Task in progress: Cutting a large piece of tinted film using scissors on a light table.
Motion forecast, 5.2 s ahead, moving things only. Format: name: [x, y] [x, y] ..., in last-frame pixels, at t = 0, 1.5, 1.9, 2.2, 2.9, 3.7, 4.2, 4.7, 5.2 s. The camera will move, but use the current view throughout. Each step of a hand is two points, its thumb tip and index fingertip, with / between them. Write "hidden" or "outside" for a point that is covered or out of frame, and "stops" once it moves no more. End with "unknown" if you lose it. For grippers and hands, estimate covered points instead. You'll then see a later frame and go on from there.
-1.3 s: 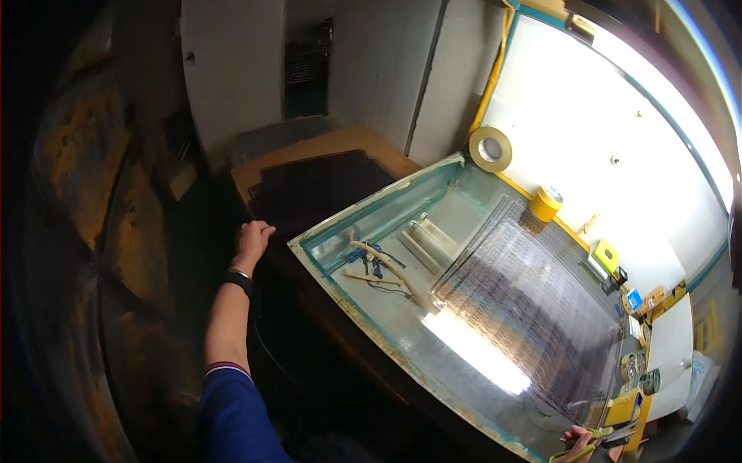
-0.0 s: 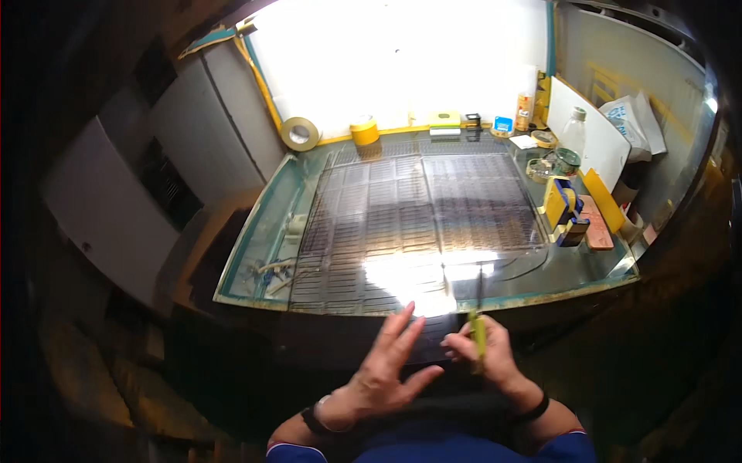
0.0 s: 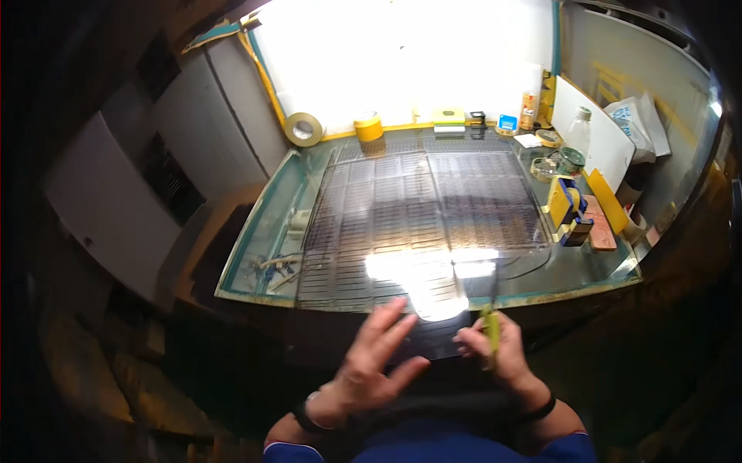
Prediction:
scissors with lime-green handles: [492, 315] [525, 309] [522, 312] [510, 321] [518, 315] [485, 372] [489, 367] stops
tinted film sheet with black line pattern: [377, 247] [381, 255] [375, 263] [382, 254] [359, 261] [382, 265] stops
left hand: [419, 359]/[408, 314] [286, 307]/[306, 302] [293, 305]/[316, 312] [314, 320]/[319, 306] [384, 336]/[392, 335] [465, 323]/[471, 328] [464, 321]/[474, 326] [469, 322]/[475, 327] [470, 325]/[477, 327]
right hand: [470, 331]/[477, 331] [499, 332]/[509, 329] [494, 335]/[504, 334] [487, 345]/[499, 342] [495, 326]/[491, 325] [472, 381]/[471, 393] [475, 374]/[473, 387] stops

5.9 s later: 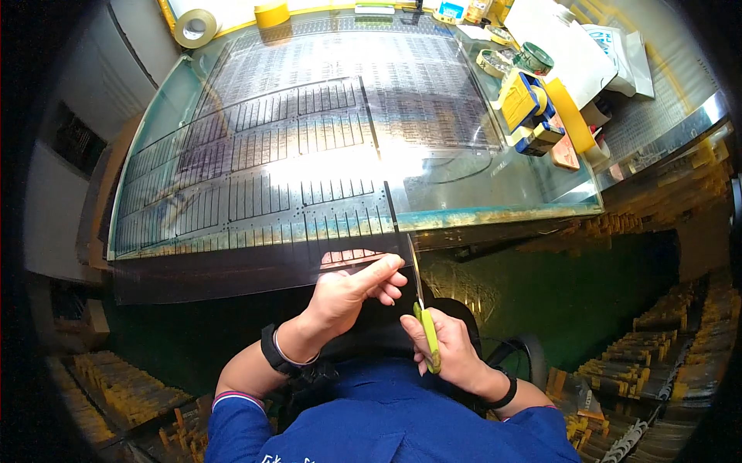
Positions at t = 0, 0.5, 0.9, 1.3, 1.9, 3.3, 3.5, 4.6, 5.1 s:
scissors with lime-green handles: [421, 306] [414, 285] [418, 279] [418, 280] [417, 299] [418, 300] [419, 299] [431, 291] [438, 287]
tinted film sheet with black line pattern: [262, 185] [259, 193] [265, 196] [265, 198] [254, 195] [257, 195] [259, 197] [276, 205] [282, 210]
left hand: [389, 261]/[399, 263] [400, 240]/[407, 248] [416, 250]/[417, 258] [416, 253]/[418, 264] [396, 266]/[390, 274] [393, 277]/[395, 284] [397, 283]/[399, 290] [413, 311]/[413, 320] [418, 321]/[413, 334]
right hand: [405, 323]/[415, 338] [401, 296]/[375, 303] [401, 291]/[377, 280] [402, 290]/[380, 273] [403, 312]/[400, 329] [400, 317]/[415, 334] [400, 315]/[414, 331] [415, 310]/[418, 321] [418, 302]/[421, 315]

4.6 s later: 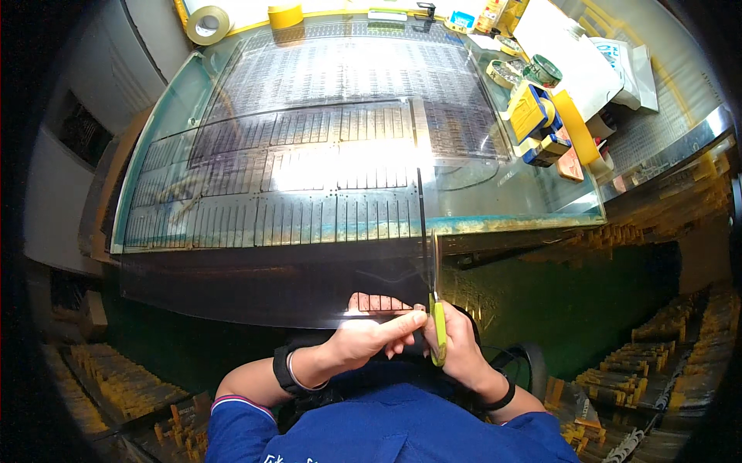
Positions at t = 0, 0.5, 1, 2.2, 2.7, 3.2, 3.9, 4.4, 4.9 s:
scissors with lime-green handles: [437, 296] [444, 292] [450, 284] [470, 259] [481, 247] [492, 237] [508, 224] [523, 211] [417, 296]
tinted film sheet with black line pattern: [288, 206] [293, 212] [298, 216] [315, 219] [325, 215] [335, 214] [342, 214] [342, 209] [281, 155]
left hand: [420, 314]/[420, 324] [425, 325]/[419, 337] [429, 336]/[423, 346] [435, 360]/[419, 373] [433, 368]/[420, 376] [433, 372]/[416, 381] [431, 381]/[414, 386] [421, 379]/[406, 383] [229, 298]/[246, 300]
right hand: [421, 314]/[423, 325] [424, 307]/[427, 319] [430, 296]/[432, 313] [450, 266]/[447, 284] [460, 257]/[456, 276] [474, 246]/[465, 259] [487, 232]/[480, 251] [509, 220]/[492, 238] [400, 309]/[403, 325]

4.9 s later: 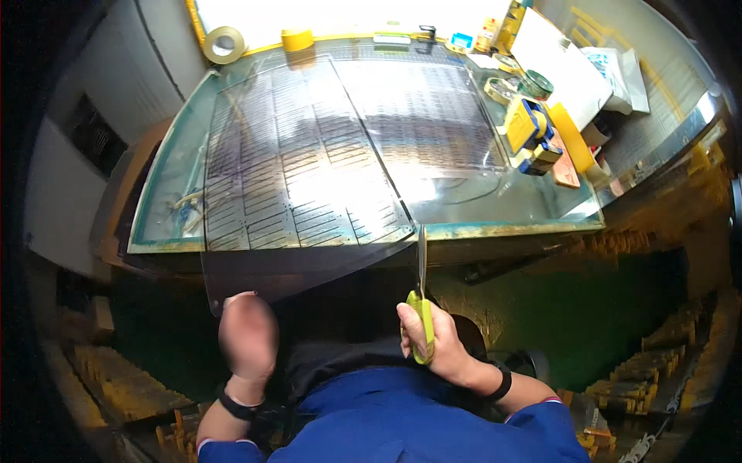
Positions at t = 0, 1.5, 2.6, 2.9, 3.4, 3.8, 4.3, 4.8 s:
scissors with lime-green handles: [421, 296] [428, 287] [498, 253] [500, 257] [499, 243] [469, 242] [432, 295] [428, 286]
tinted film sheet with black line pattern: [296, 168] [302, 178] [231, 159] [228, 159] [297, 209] [275, 210] [289, 190] [295, 191]
left hand: [244, 298]/[259, 300] [418, 262]/[420, 272] [218, 265]/[202, 248] [192, 269]/[183, 248] [289, 303]/[279, 287] [389, 321]/[403, 315] [402, 253]/[412, 264] [420, 253]/[424, 261]
right hand: [404, 308]/[408, 325] [414, 296]/[397, 299] [470, 261]/[494, 234] [470, 265]/[488, 250] [457, 267]/[466, 262] [431, 259]/[435, 263] [422, 303]/[395, 314] [418, 292]/[394, 303]

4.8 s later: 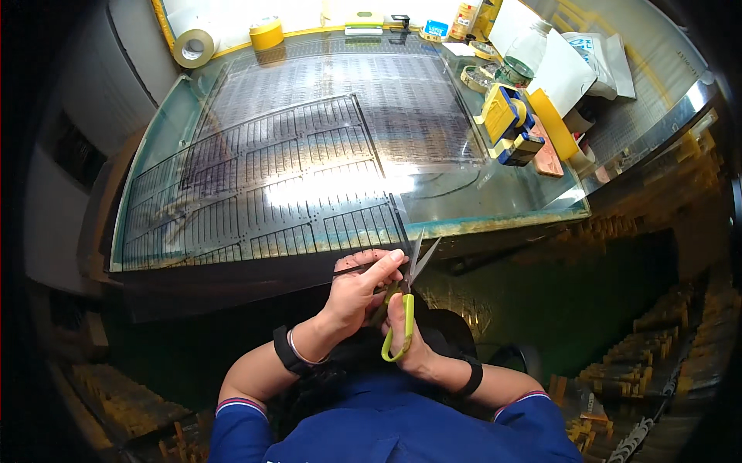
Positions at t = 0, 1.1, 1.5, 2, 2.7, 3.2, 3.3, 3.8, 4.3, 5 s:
scissors with lime-green handles: [407, 288] [407, 293] [407, 305] [409, 310] [409, 308] [414, 300] [415, 302] [421, 297] [428, 286] [439, 266]
tinted film sheet with black line pattern: [264, 199] [262, 205] [252, 204] [252, 206] [250, 213] [259, 218] [260, 219] [267, 224] [274, 230] [290, 233]
left hand: [396, 255]/[402, 263] [398, 266]/[400, 272] [384, 277]/[386, 277] [377, 279]/[380, 281] [385, 286]/[387, 295] [393, 298]/[393, 313] [394, 301]/[393, 317] [406, 319]/[397, 338] [412, 335]/[408, 349] [420, 351]/[409, 367]
right hand: [396, 296]/[374, 307] [392, 304]/[376, 316] [394, 319]/[389, 332] [391, 326]/[402, 340] [389, 321]/[401, 336] [396, 315]/[400, 326] [397, 316]/[401, 328] [404, 313]/[405, 318] [407, 305]/[408, 308] [419, 274]/[416, 287]

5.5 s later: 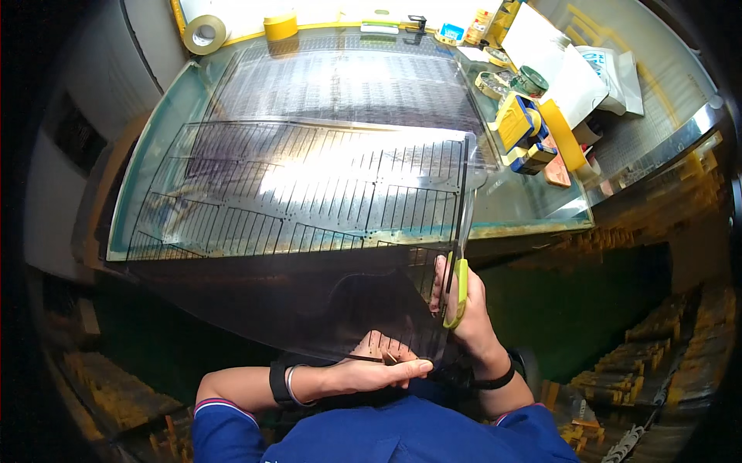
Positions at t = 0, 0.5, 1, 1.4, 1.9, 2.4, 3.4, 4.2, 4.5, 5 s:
scissors with lime-green handles: [461, 258] [475, 247] [489, 236] [500, 227] [511, 218] [425, 301] [415, 290] [484, 248] [516, 176] [500, 186]
tinted film sheet with black line pattern: [308, 231] [320, 229] [327, 228] [335, 226] [336, 222] [289, 169] [281, 180] [247, 194] [265, 177] [271, 138]
left hand: [430, 365]/[416, 380] [432, 373]/[410, 386] [431, 379]/[412, 391] [431, 382]/[412, 394] [422, 380]/[406, 390] [216, 309]/[229, 318] [406, 266]/[403, 285] [366, 338]/[367, 321] [272, 308]/[260, 282] [196, 281]/[194, 265]
right hand: [441, 262]/[436, 279] [457, 256]/[450, 268] [470, 242]/[459, 255] [481, 238]/[467, 236] [496, 226]/[481, 246] [408, 309]/[409, 325] [400, 302]/[378, 321] [469, 264]/[448, 257] [503, 186]/[482, 190] [478, 187]/[463, 198]

